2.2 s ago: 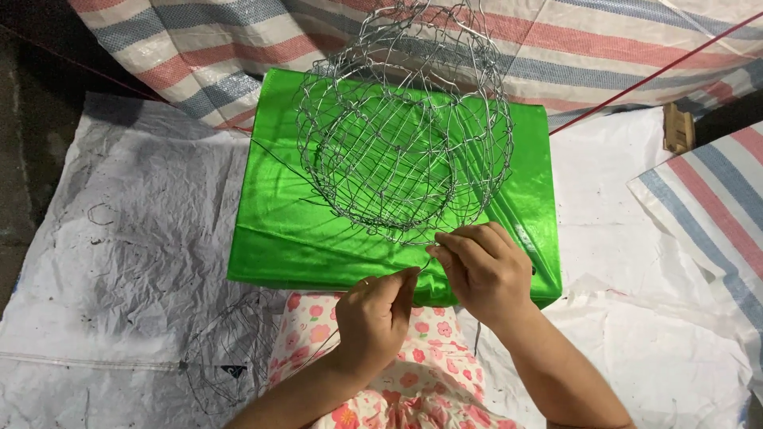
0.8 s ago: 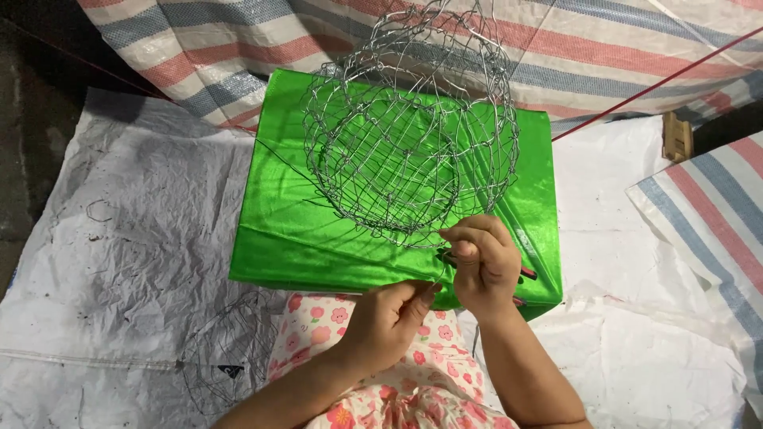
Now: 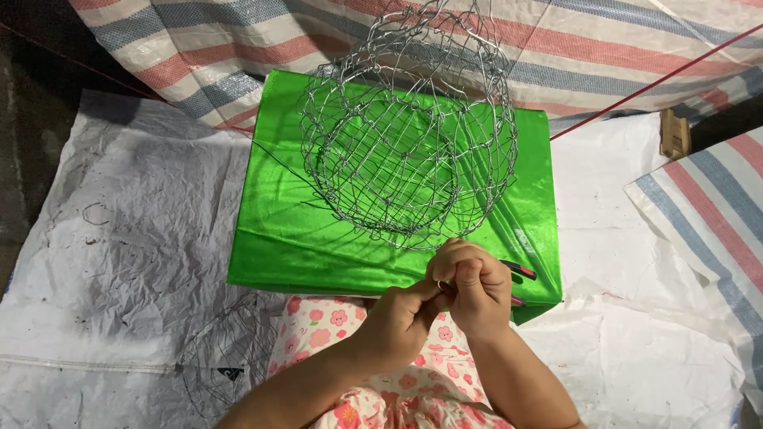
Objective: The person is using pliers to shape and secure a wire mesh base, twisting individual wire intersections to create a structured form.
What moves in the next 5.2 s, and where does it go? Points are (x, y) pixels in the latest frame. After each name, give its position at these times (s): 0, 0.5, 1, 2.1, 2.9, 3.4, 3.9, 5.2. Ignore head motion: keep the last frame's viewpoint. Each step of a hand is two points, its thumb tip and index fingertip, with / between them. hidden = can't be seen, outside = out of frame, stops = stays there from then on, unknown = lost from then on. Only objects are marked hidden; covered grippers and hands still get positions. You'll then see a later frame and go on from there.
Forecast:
red and black pliers: (510, 273) (510, 273) (510, 273) (510, 273) (510, 273) (510, 273) (510, 273) (485, 285)
length of silver wire: (438, 288) (451, 299) (447, 289) (444, 272) (478, 254) (509, 246) (533, 253) (391, 259)
left hand: (440, 305)/(456, 300) (448, 316)/(457, 322) (448, 307)/(457, 318) (446, 291)/(476, 256) (425, 279)/(438, 270) (378, 284)/(385, 281) (375, 282)/(381, 286) (408, 253)/(426, 255)
right hand: (469, 261)/(444, 273) (469, 251)/(454, 284) (455, 265)/(443, 268) (480, 251)/(458, 255) (656, 229)/(626, 216) (694, 216)/(672, 202) (604, 236)/(589, 207) (467, 298)/(478, 295)

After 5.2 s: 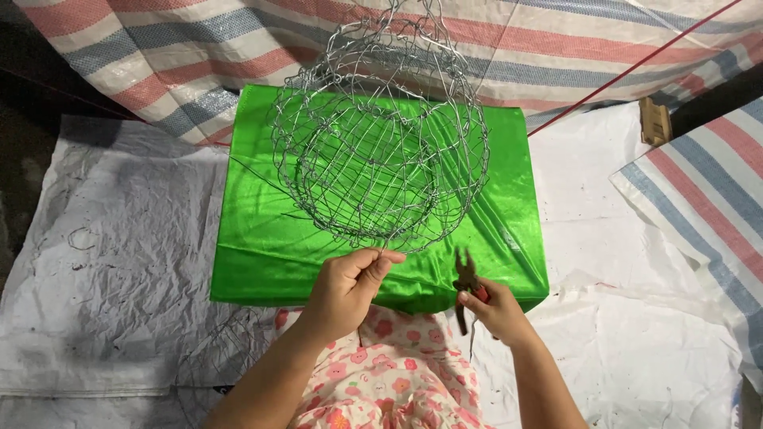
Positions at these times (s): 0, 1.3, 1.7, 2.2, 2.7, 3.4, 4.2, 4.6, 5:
red and black pliers: (467, 284) (416, 279) (413, 279) (402, 286) (409, 274) (439, 282) (406, 279) (407, 282) (402, 278)
length of silver wire: (370, 265) (358, 271) (357, 272) (352, 271) (349, 271) (311, 309) (355, 283) (361, 283) (315, 304)
left hand: (386, 258)/(404, 259) (378, 268)/(370, 279) (377, 268)/(370, 279) (372, 266)/(369, 272) (370, 265)/(373, 271) (372, 268)/(379, 237) (386, 273)/(391, 286) (388, 280)/(386, 302) (367, 270)/(374, 262)
right hand: (458, 298)/(468, 294) (403, 310)/(406, 291) (399, 309)/(396, 290) (405, 314)/(393, 289) (404, 298)/(403, 278) (427, 301)/(420, 267) (419, 300)/(415, 265) (418, 308)/(412, 276) (407, 305)/(406, 281)

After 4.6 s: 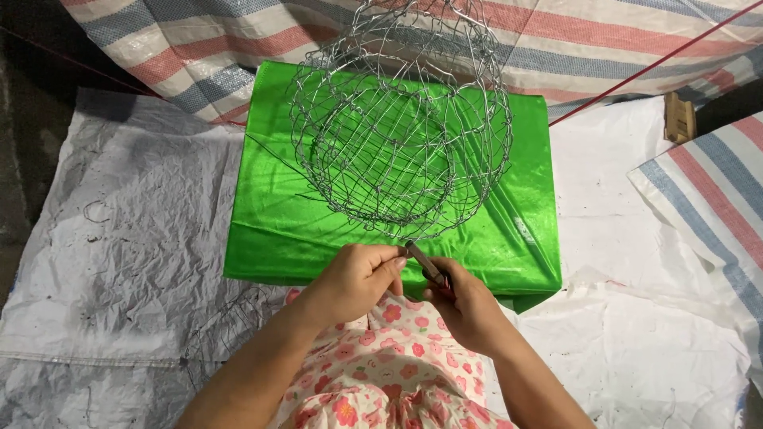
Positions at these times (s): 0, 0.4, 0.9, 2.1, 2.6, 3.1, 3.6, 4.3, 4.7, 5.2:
red and black pliers: (432, 271) (427, 266) (432, 262) (439, 268) (442, 266) (439, 268) (428, 265) (474, 249) (495, 255) (495, 255)
length of silver wire: (376, 269) (327, 287) (321, 290) (375, 275) (380, 276) (380, 279) (377, 283) (351, 312) (381, 306) (408, 279)
left hand: (403, 268)/(400, 289) (382, 256)/(389, 249) (383, 252)/(394, 242) (399, 253)/(418, 264) (402, 250)/(419, 258) (405, 256)/(420, 263) (408, 259)/(422, 264) (404, 248)/(415, 276) (419, 265)/(429, 280) (416, 281)/(414, 302)
right hand: (430, 297)/(426, 265) (419, 294)/(419, 270) (418, 284)/(422, 262) (426, 291)/(427, 267) (430, 285)/(436, 260) (430, 292)/(430, 268) (422, 278)/(426, 255) (475, 265)/(481, 241) (471, 249)/(479, 225) (439, 267)/(430, 251)

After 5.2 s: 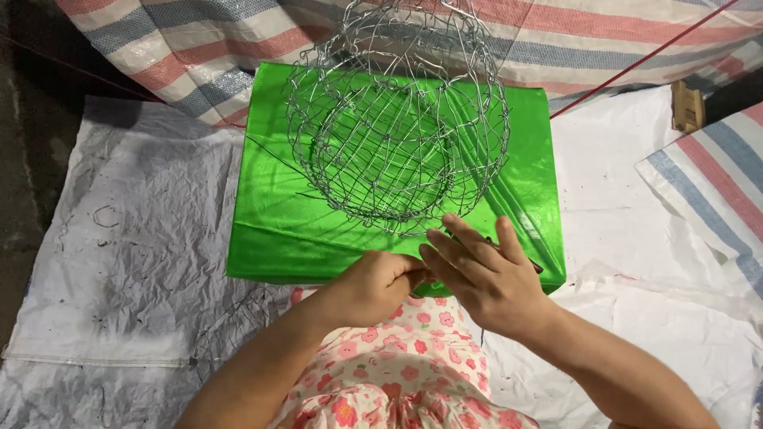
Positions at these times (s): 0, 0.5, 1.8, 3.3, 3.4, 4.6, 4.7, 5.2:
length of silver wire: (405, 276) (421, 276) (434, 229) (419, 252) (419, 252) (411, 238) (409, 256) (412, 239)
left hand: (413, 278)/(412, 300) (400, 276)/(403, 292) (350, 248)/(348, 249) (395, 242)/(394, 234) (402, 254)/(391, 252) (383, 245)/(397, 235) (377, 249)/(395, 239) (373, 239)/(377, 232)
right hand: (435, 264)/(427, 248) (427, 281)/(437, 278) (520, 234)/(522, 234) (441, 245)/(429, 243) (443, 248)/(434, 244) (452, 243)/(420, 240) (449, 250)/(423, 245) (446, 240)/(449, 236)

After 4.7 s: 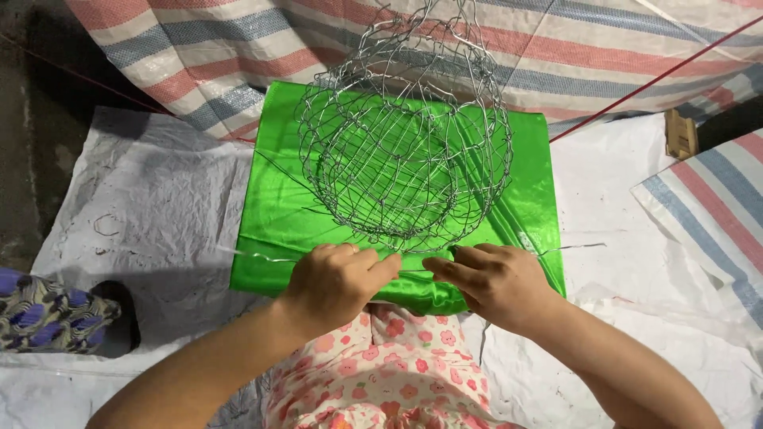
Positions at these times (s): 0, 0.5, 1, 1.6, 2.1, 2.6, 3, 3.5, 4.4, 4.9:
red and black pliers: (455, 250) (455, 250) (455, 250) (455, 250) (455, 250) (455, 250) (455, 250) (455, 250) (472, 314) (420, 288)
length of silver wire: (415, 269) (417, 252) (418, 266) (411, 262) (415, 248) (436, 238) (423, 220) (304, 258) (384, 293) (391, 283)
left hand: (383, 262)/(401, 252) (380, 252)/(384, 245) (378, 266)/(381, 272) (368, 263)/(363, 269) (349, 253)/(348, 257) (342, 263)/(350, 258) (248, 268)/(332, 241) (309, 264)/(358, 272) (396, 285)/(421, 287) (384, 294)/(411, 287)
right hand: (453, 264)/(429, 258) (450, 254)/(453, 250) (460, 259)/(449, 258) (468, 264)/(461, 260) (499, 247)/(491, 249) (535, 235)/(524, 230) (496, 265)/(485, 262) (451, 290)/(456, 264) (470, 327)/(463, 308) (420, 313)/(418, 279)

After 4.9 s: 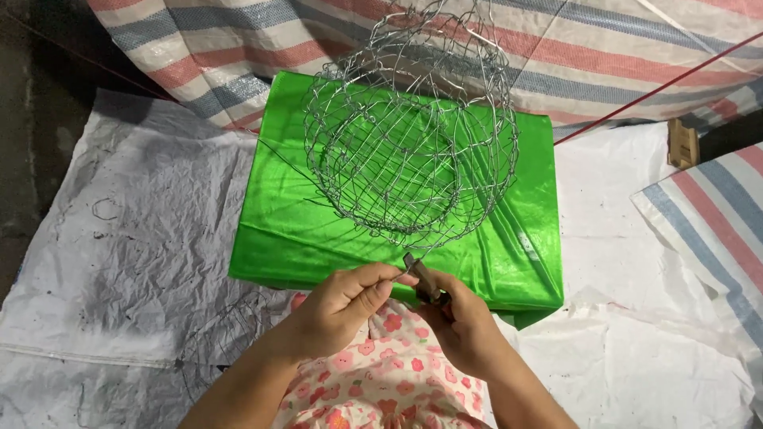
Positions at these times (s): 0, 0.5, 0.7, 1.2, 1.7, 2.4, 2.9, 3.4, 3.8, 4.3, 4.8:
length of silver wire: (393, 280) (390, 279) (394, 279) (401, 285) (408, 289) (404, 283) (401, 287) (391, 280) (333, 307) (319, 317) (315, 322)
left hand: (387, 291)/(413, 285) (387, 285)/(409, 287) (392, 282)/(411, 293) (400, 296)/(414, 300) (410, 307)/(417, 305) (404, 300)/(409, 305) (403, 301)/(408, 307) (401, 290)/(407, 284) (387, 280)/(397, 262) (384, 276)/(388, 260) (385, 276)/(387, 259)
right hand: (419, 311)/(419, 278) (423, 311)/(420, 274) (425, 318)/(419, 286) (425, 324)/(419, 304) (432, 315)/(432, 288) (433, 312)/(433, 283) (431, 321)/(427, 292) (426, 311)/(426, 284) (419, 312)/(420, 284) (416, 316)/(413, 297) (411, 316)/(409, 295)

